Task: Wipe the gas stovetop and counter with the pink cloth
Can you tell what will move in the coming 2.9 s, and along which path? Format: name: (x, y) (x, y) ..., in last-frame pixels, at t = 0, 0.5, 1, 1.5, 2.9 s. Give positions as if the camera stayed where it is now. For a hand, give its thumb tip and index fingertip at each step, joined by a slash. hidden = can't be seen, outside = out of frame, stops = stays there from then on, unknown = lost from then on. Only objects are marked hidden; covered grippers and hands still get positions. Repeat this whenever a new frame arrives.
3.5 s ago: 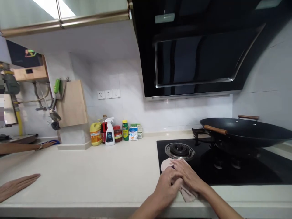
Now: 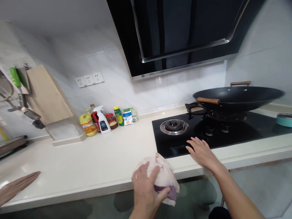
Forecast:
pink cloth: (161, 178) (170, 175) (128, 182) (161, 177) (164, 156)
left hand: (163, 185)/(157, 168) (170, 186)/(171, 172) (125, 190)/(122, 176) (159, 187)/(157, 170) (154, 140)/(156, 147)

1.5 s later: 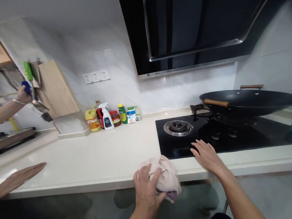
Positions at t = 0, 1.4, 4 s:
pink cloth: (164, 178) (167, 157) (154, 148)
left hand: (161, 187)/(159, 170) (158, 140)/(159, 146) (150, 132)/(147, 132)

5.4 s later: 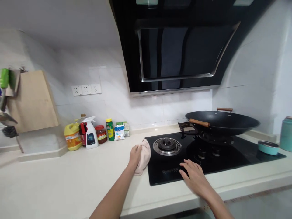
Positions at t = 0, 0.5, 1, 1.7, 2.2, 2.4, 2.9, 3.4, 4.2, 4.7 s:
pink cloth: (143, 156) (153, 163) (173, 169) (161, 165) (151, 177) (146, 183) (141, 178) (140, 169) (139, 148) (146, 140)
left hand: (142, 148)/(144, 149) (161, 162)/(157, 156) (190, 175)/(186, 165) (168, 166)/(164, 159) unknown
right hand: (181, 171)/(180, 166) (182, 170)/(180, 166) (189, 164)/(184, 161) (185, 168)/(183, 162) (185, 170)/(183, 164) (185, 171)/(182, 164) (184, 172)/(182, 166) (169, 171)/(166, 165) (135, 149)/(138, 144) (142, 140)/(144, 137)

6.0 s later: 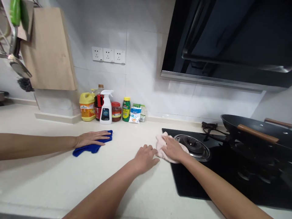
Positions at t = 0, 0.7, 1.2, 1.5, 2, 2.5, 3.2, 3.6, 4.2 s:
pink cloth: (170, 148) (184, 164) (211, 161) (213, 156) hidden hidden (183, 154) (172, 137) (176, 144)
right hand: (163, 146)/(162, 138) (179, 162)/(178, 152) (206, 155)/(207, 155) (210, 149)/(211, 151) unknown

